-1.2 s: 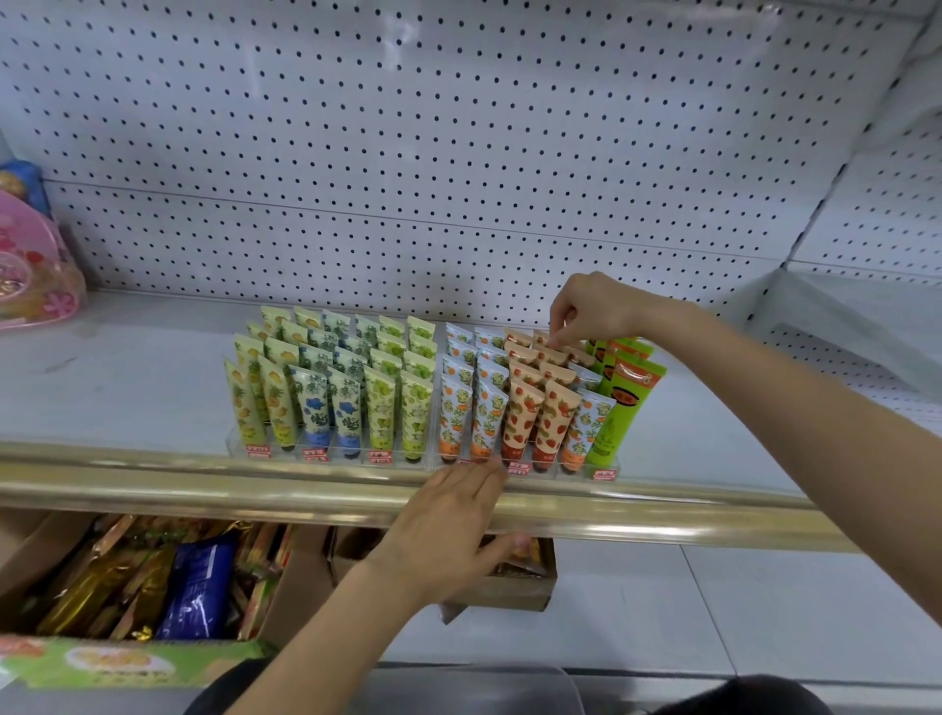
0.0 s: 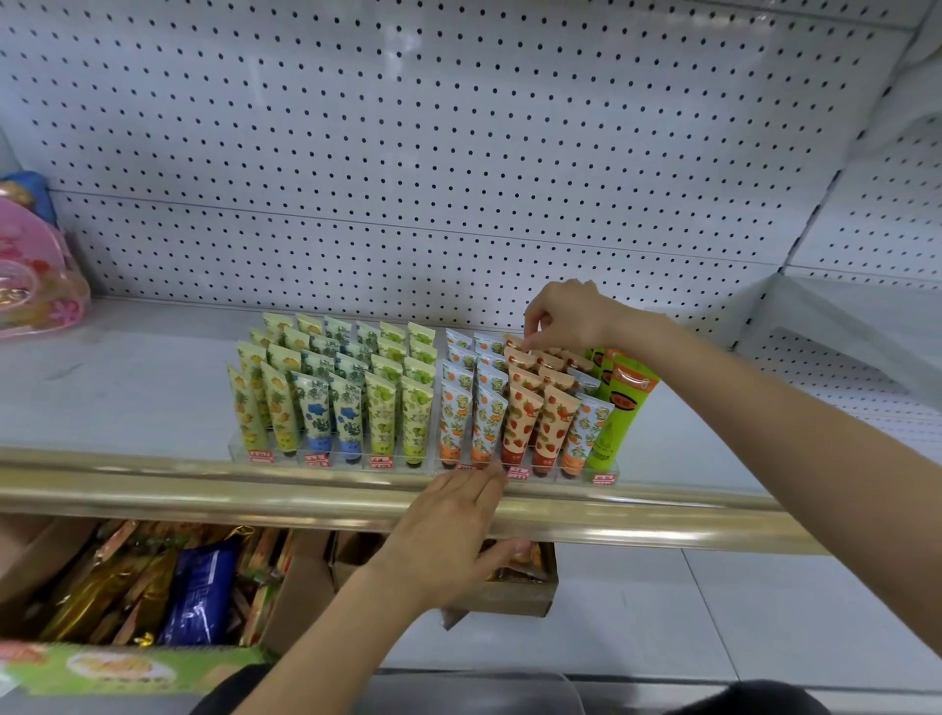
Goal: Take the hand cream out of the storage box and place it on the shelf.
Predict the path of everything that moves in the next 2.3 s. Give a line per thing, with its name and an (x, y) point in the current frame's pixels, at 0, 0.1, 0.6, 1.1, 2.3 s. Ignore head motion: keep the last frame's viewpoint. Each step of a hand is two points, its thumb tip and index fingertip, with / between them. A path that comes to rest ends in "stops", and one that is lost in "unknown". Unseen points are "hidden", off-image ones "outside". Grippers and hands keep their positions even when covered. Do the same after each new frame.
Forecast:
left hand: (529, 539)/(513, 463) (529, 537)/(513, 463) (526, 536)/(513, 464) (522, 545)/(506, 466) (473, 539)/(471, 454)
right hand: (515, 338)/(528, 340) (511, 342)/(525, 345) (512, 344)/(527, 347) (496, 314)/(501, 317) (488, 328)/(506, 333)

